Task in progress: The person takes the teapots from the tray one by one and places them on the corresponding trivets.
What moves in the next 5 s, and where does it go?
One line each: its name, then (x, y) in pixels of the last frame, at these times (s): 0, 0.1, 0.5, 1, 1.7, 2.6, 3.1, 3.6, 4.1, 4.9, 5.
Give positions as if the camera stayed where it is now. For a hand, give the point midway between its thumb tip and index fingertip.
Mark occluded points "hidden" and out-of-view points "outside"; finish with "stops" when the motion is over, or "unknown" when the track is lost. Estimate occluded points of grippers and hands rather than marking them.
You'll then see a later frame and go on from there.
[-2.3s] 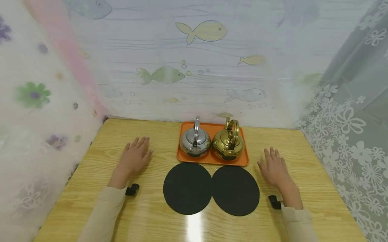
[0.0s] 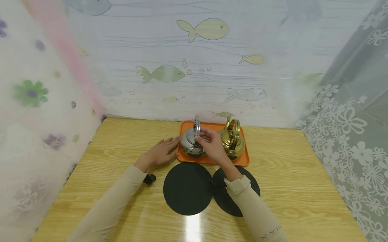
silver teapot: (194, 142) (194, 142) (194, 143) (193, 144) (194, 147) (191, 159) (190, 167) (189, 179) (188, 184) stops
right hand: (194, 133) (194, 134) (195, 136) (196, 136) (196, 141) (193, 156) (193, 166) (190, 181) (190, 188) (186, 190) (186, 189)

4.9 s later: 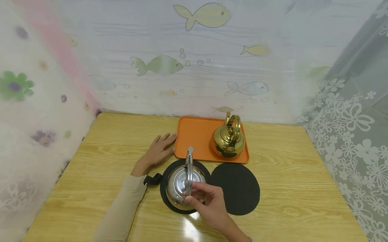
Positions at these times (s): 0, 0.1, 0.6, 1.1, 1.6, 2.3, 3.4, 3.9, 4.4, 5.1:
right hand: (183, 191) (184, 189) (184, 186) (185, 187) (194, 191) (219, 181) (237, 162) (246, 137) (238, 128) (234, 129)

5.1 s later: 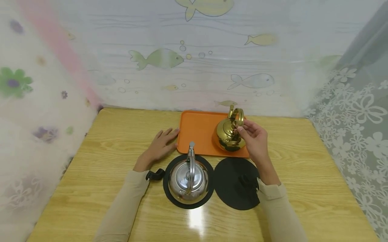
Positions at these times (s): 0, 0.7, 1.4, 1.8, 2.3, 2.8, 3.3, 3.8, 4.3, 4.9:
gold teapot: (232, 134) (232, 134) (231, 135) (231, 135) (232, 138) (236, 144) (237, 153) (238, 163) (241, 172) (244, 180)
right hand: (237, 125) (236, 125) (234, 130) (234, 130) (236, 131) (241, 139) (243, 149) (245, 160) (248, 169) (252, 179)

